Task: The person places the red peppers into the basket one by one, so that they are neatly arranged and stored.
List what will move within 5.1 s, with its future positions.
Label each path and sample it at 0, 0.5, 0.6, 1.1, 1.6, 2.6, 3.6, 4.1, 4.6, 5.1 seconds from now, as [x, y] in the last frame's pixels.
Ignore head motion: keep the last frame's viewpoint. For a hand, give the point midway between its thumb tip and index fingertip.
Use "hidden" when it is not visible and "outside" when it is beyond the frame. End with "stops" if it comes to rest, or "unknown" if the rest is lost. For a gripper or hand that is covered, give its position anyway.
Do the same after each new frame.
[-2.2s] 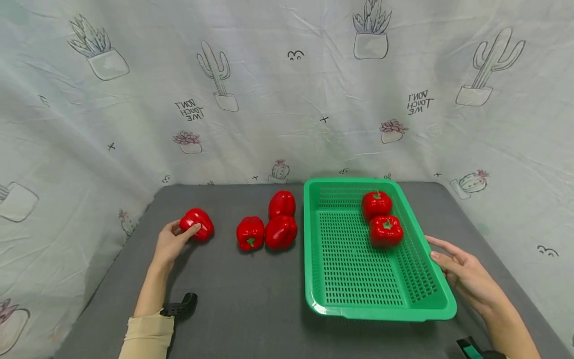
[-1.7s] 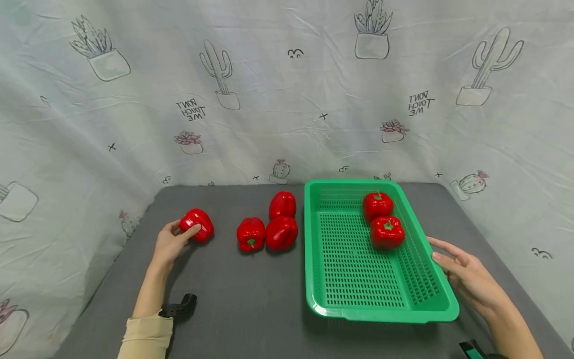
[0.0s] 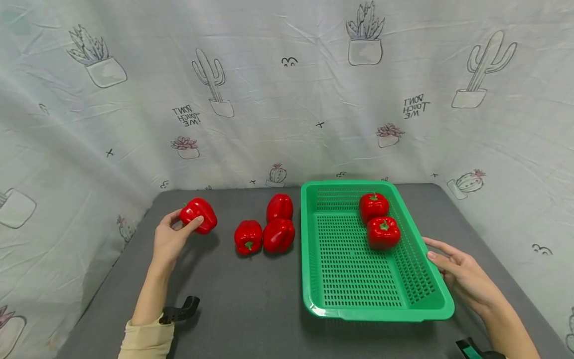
red bell pepper: [199, 215] [207, 215] [208, 215] [219, 214] [230, 216] [256, 223] [343, 250] [360, 245] [373, 255] [380, 260]
left hand: [185, 215] [193, 214] [195, 214] [206, 212] [219, 213] [248, 224] [341, 249] [359, 244] [372, 256] [377, 262]

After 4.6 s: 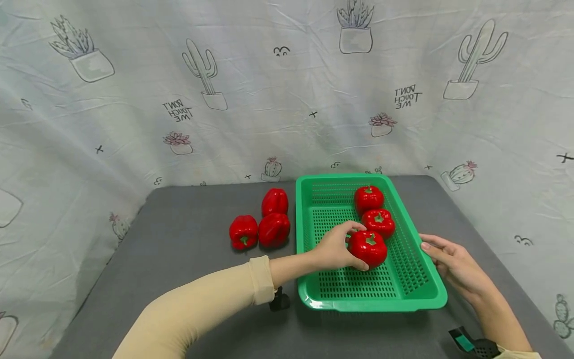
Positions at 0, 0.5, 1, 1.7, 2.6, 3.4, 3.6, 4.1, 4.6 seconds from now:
red bell pepper: [368, 248] [375, 253] [380, 253] [390, 258] stops
left hand: [366, 249] [371, 255] [375, 255] [381, 261] [378, 264] [362, 243] [335, 233] [259, 220] [237, 227]

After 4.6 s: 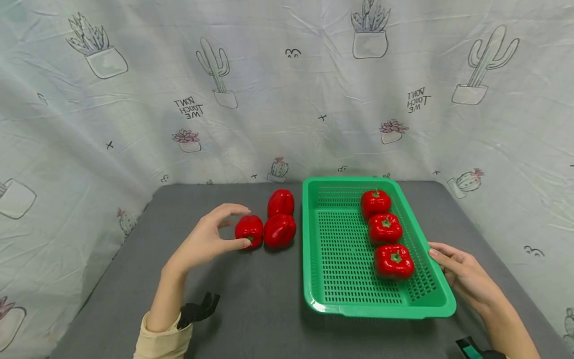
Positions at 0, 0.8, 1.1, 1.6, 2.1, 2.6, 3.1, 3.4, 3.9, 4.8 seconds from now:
red bell pepper: [249, 231] [249, 231] [250, 232] [250, 233] [244, 240] [245, 244] [246, 246] [246, 245] [240, 222] [262, 208]
left hand: [245, 229] [242, 232] [246, 235] [246, 237] [244, 238] [246, 242] [246, 245] [245, 244] [234, 220] [257, 206]

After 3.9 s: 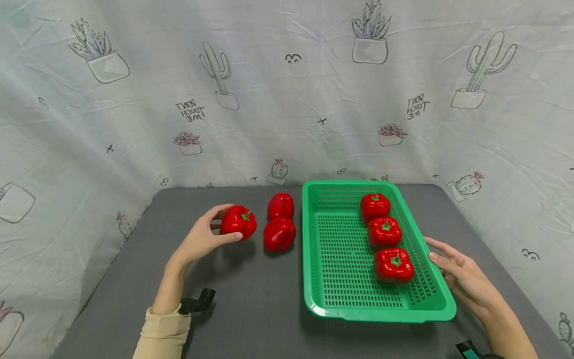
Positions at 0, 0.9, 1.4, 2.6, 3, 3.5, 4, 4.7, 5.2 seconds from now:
red bell pepper: [239, 223] [261, 208] [301, 196] [342, 204] [349, 204] [355, 202] [355, 202] [348, 201] [348, 201]
left hand: [233, 222] [255, 207] [294, 194] [338, 203] [345, 203] [351, 200] [350, 200] [344, 200] [342, 201]
right hand: [428, 250] [428, 249] [427, 248] [427, 249] [427, 246] [425, 237] stops

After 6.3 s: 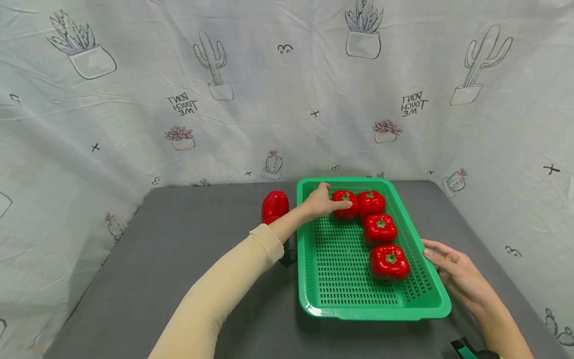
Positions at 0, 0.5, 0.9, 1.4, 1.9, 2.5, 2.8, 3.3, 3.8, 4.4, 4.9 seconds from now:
left hand: [339, 195] [313, 198] [276, 210] [260, 219] [264, 235] [269, 235] [266, 227] [264, 221] stops

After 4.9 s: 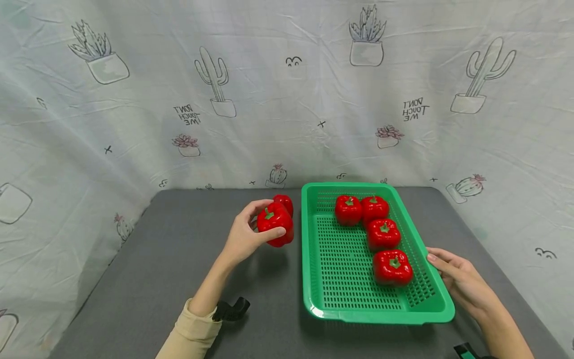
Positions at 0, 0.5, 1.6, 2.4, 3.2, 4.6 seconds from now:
red bell pepper: [275, 223] [275, 221] [322, 212] [350, 223] [352, 235] [354, 235]
left hand: [272, 217] [274, 214] [326, 208] [354, 217] [355, 233] [352, 235]

